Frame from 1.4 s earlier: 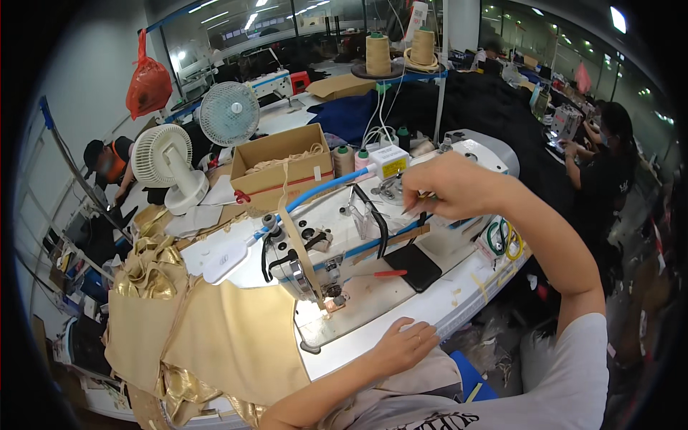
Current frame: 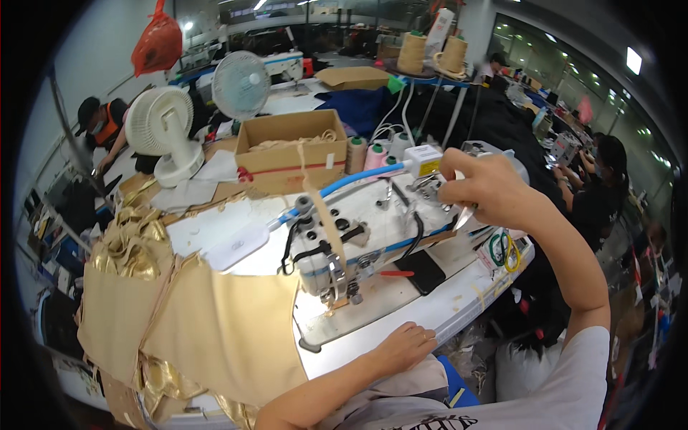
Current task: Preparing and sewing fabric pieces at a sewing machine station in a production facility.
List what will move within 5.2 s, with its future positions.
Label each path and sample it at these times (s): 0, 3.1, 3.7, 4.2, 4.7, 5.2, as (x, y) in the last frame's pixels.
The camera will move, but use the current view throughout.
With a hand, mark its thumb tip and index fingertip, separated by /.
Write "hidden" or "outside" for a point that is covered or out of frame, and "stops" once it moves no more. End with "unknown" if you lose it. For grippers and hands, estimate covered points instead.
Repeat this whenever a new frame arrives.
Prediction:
yellow and green thread snips: hidden hidden hidden outside (372, 410) (378, 408)
left hand: (425, 353)/(434, 344) outside outside unknown

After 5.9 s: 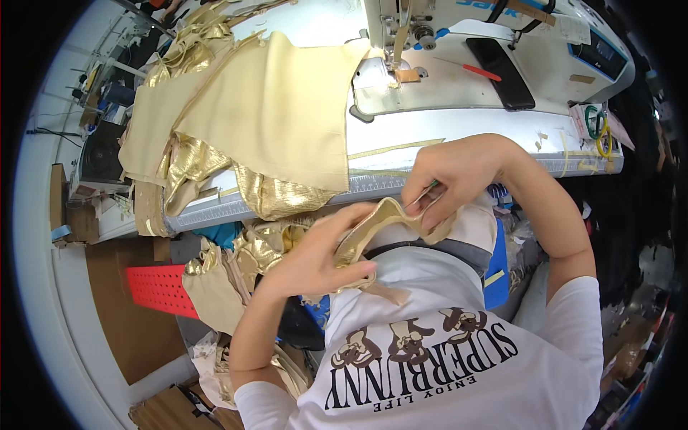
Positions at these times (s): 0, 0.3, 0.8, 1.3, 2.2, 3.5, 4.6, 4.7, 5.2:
gold and beige garment piece: (371, 231) (379, 219) (353, 208) (341, 195) (331, 182) (338, 173) (295, 238) (296, 238) (294, 261)
yellow and green thread snips: (428, 193) (427, 168) (411, 139) (414, 133) (401, 104) (392, 85) (344, 223) (340, 222) (325, 221)
left hand: (375, 265)/(374, 215) (387, 225)/(380, 220) (356, 214)/(360, 209) (361, 192)/(369, 192) (344, 162)/(348, 158) (340, 210)/(330, 182) (349, 263)/(328, 247) (344, 264)/(334, 252) (286, 276)/(295, 263)
right hand: (429, 230)/(429, 218) (421, 209)/(419, 198) (393, 168)/(387, 159) (394, 154)/(388, 145) (369, 130)/(367, 127) (354, 87)/(352, 89) (323, 236)/(323, 234) (329, 233)/(314, 225) (314, 242)/(314, 234)

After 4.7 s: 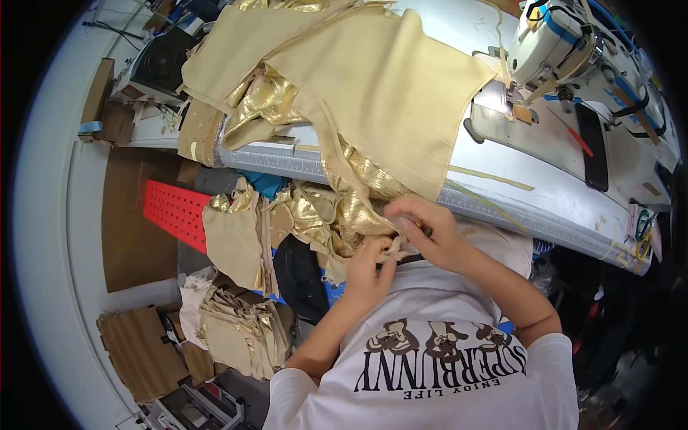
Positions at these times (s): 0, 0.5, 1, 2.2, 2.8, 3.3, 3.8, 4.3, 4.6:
gold and beige garment piece: (360, 220) (359, 246) (372, 239) (372, 241) (373, 241) (373, 241) (373, 242) (365, 256) (362, 265)
yellow and green thread snips: (414, 224) (403, 222) hidden (390, 241) (390, 242) (391, 243) (394, 242) (405, 250) (388, 246)
left hand: (395, 262)/(390, 247) (345, 259)/(356, 247) (367, 237)/(371, 236) (369, 232)/(376, 235) (369, 232)/(377, 235) (372, 234)/(378, 236) (375, 236)/(381, 239) (374, 260)/(377, 256) (355, 263)/(352, 244)
right hand: (399, 229)/(388, 216) (389, 235)/(391, 227) (402, 193)/(410, 197) (403, 247)/(396, 240) (404, 247)/(399, 241) (400, 247)/(394, 241) (398, 243)/(399, 244) (400, 254)/(383, 239) (399, 246)/(392, 239)

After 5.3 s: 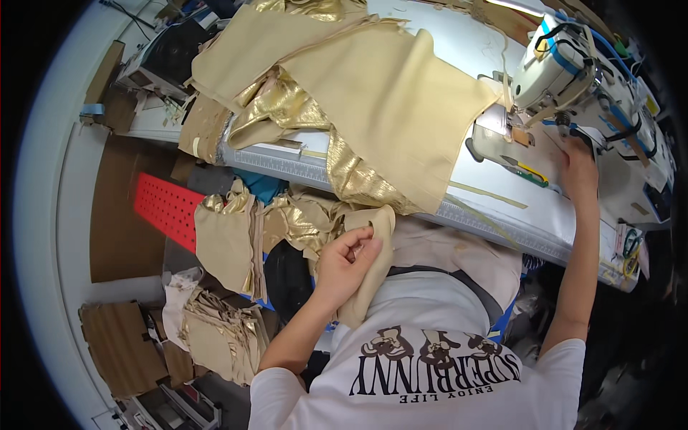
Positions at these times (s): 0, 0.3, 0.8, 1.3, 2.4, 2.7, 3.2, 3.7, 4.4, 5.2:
gold and beige garment piece: (368, 258) (366, 256) (370, 259) (373, 258) (372, 266) (369, 270) (367, 237) (366, 248) (364, 300) (365, 298)
left hand: (377, 243)/(378, 234) (369, 232)/(375, 226) (373, 229)/(379, 226) (373, 230)/(379, 227) (384, 238)/(387, 227) (395, 248)/(391, 238) (411, 258)/(412, 248) (416, 264)/(416, 256) (419, 278)/(424, 262) (407, 279)/(419, 262)
right hand: (563, 152)/(563, 136) (564, 172)/(561, 161) (414, 234)/(387, 217) (413, 233)/(385, 219) (397, 232)/(399, 223) (398, 244)/(396, 232) (430, 228)/(429, 229) (468, 252)/(473, 253) (470, 266)/(500, 281) (538, 277)/(559, 294)

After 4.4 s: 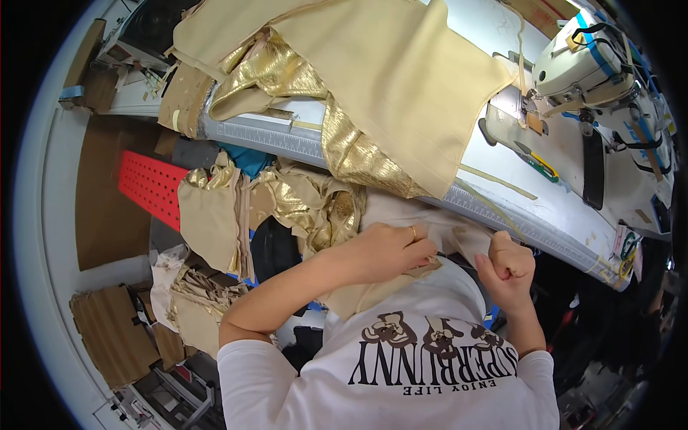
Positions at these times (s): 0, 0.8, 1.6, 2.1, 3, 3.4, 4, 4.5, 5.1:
gold and beige garment piece: (360, 288) (362, 286) (374, 278) (387, 274) (464, 232) (461, 226) (450, 236) (431, 248) (402, 251)
left hand: (420, 266)/(426, 249) (407, 267)/(421, 248) (367, 253)/(361, 247) (430, 230)/(436, 225) (463, 243)/(461, 238) (444, 220)/(444, 219) (436, 239)/(439, 224) (416, 269)/(426, 264) (381, 214)/(386, 214)
right hand: (475, 257)/(506, 276) (540, 271)/(559, 290) (610, 284)/(607, 293) (469, 253)/(476, 235) (480, 228)/(479, 229) (474, 233)/(477, 235) (483, 230)/(483, 222) (492, 241)/(486, 243) (492, 253)/(498, 256)

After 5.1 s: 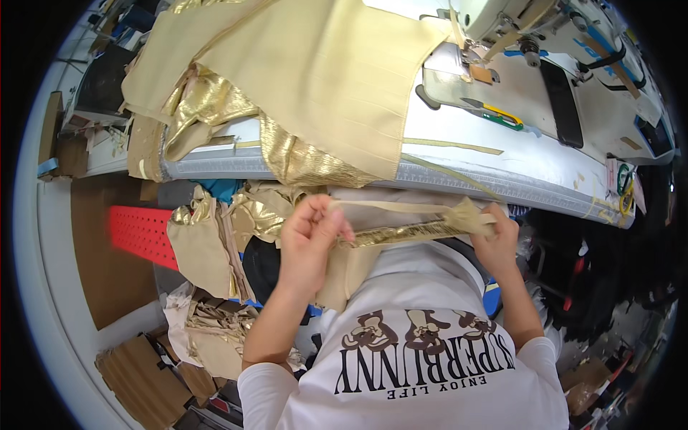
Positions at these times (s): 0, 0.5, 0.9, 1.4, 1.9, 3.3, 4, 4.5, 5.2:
gold and beige garment piece: (371, 242) (356, 261) (352, 262) (349, 251) (367, 248) (372, 234) (362, 227) stops
left hand: (333, 211)/(339, 210) (302, 219)/(300, 201) (330, 249)/(330, 247) (321, 264)/(315, 248) (338, 238)/(344, 239) (403, 286)/(405, 274) (419, 237)/(420, 238) (416, 233)/(417, 234) (420, 229)/(420, 231)
right hand: (473, 221)/(480, 223) (478, 248)/(486, 247) (386, 254)/(382, 241) (394, 224)/(400, 222) (443, 215)/(447, 203) (427, 250)/(423, 227) (431, 246)/(430, 219) (429, 240)/(430, 220) (423, 246)/(433, 218)

